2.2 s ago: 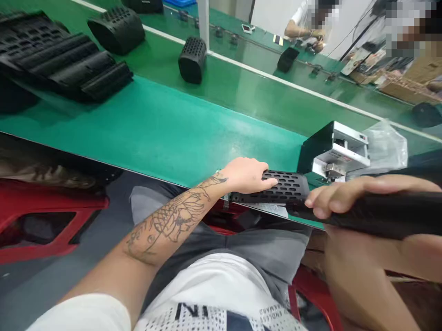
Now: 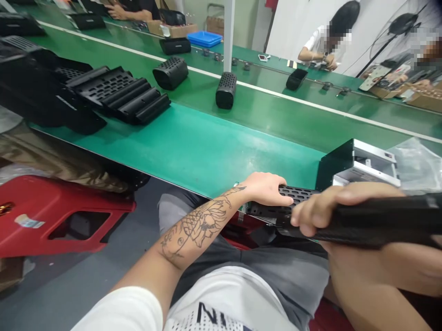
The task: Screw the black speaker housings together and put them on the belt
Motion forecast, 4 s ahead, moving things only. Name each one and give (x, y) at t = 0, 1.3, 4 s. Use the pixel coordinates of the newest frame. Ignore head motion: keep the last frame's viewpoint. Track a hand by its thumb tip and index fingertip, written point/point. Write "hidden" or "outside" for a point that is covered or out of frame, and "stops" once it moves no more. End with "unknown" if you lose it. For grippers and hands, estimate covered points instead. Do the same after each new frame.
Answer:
black electric screwdriver: (369, 222) (397, 206) (403, 223)
black perforated speaker housing: (282, 203) (280, 202) (295, 106)
black perforated speaker housing: (226, 90) (226, 90) (291, 181)
left hand: (293, 201)/(285, 191) (281, 187)/(283, 180) (250, 214)/(255, 177)
right hand: (424, 274)/(356, 201) (424, 244)/(344, 191) outside/(410, 207)

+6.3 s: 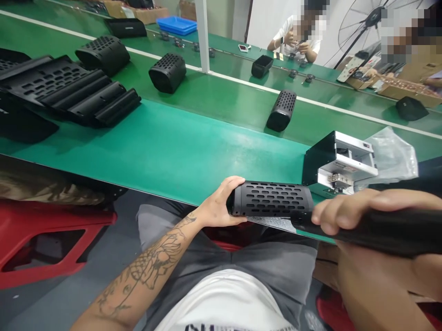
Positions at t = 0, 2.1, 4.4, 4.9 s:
black electric screwdriver: (376, 230) (340, 231) (418, 236) (395, 219)
left hand: (246, 220)/(246, 180) (249, 222)/(247, 181) (281, 216)/(283, 179) (281, 215)/(283, 179)
right hand: outside/(389, 215) (390, 305)/(315, 213) outside/(433, 213) (426, 240)/(370, 207)

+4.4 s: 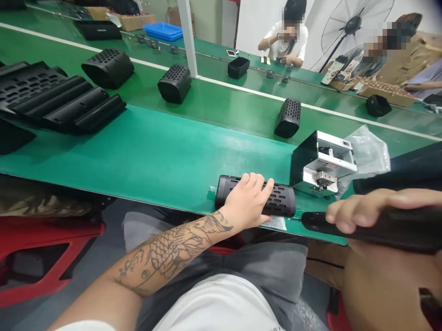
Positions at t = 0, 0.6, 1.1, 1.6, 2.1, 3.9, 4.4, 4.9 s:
black electric screwdriver: (383, 228) (360, 213) (358, 215) (382, 171) hidden (382, 175) (345, 219) (262, 212)
left hand: (269, 216)/(270, 180) (270, 215)/(270, 180) (271, 215)/(270, 179) (276, 214)/(270, 180) (267, 195)/(260, 184) (270, 193)/(260, 186) (262, 194)/(250, 191) unknown
right hand: outside/(395, 205) (383, 231)/(340, 203) (355, 233)/(329, 210) (391, 159)/(382, 163) unknown

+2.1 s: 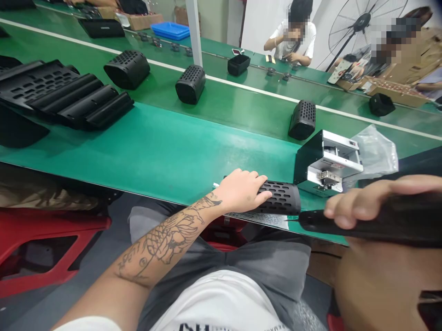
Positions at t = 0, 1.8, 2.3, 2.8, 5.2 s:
black electric screwdriver: hidden (391, 174) (355, 211) (272, 202) hidden
black perforated speaker housing: (262, 197) (265, 199) (258, 203) hidden (266, 103)
black perforated speaker housing: (191, 85) (191, 85) (191, 85) (191, 85) (213, 87)
left hand: (271, 193)/(264, 182) (275, 190)/(264, 184) (267, 191)/(254, 189) unknown

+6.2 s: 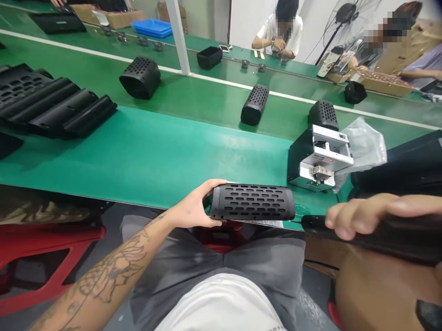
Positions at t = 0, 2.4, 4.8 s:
black electric screwdriver: hidden (336, 227) (273, 229)
black perforated speaker housing: (251, 202) (249, 202) (240, 206)
left hand: (223, 223)/(228, 184) (233, 225)/(229, 180) (239, 224)/(234, 179)

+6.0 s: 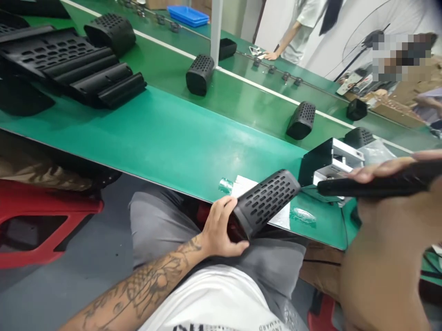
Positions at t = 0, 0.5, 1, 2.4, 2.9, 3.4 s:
black electric screwdriver: (387, 183) (415, 186) (411, 238) (382, 208) (401, 185) (394, 227)
black perforated speaker housing: (264, 204) (275, 209) (261, 189) (264, 191) (268, 196) (271, 197)
left hand: (250, 239)/(237, 196) (261, 247)/(291, 257) (274, 212)/(280, 177) (278, 211)/(280, 179) (291, 212)/(281, 183) (283, 184)/(258, 187)
right hand: outside/(419, 164) (406, 177)/(396, 177) outside/(429, 220) (410, 221)/(369, 202) (398, 172)/(390, 176) outside/(380, 206)

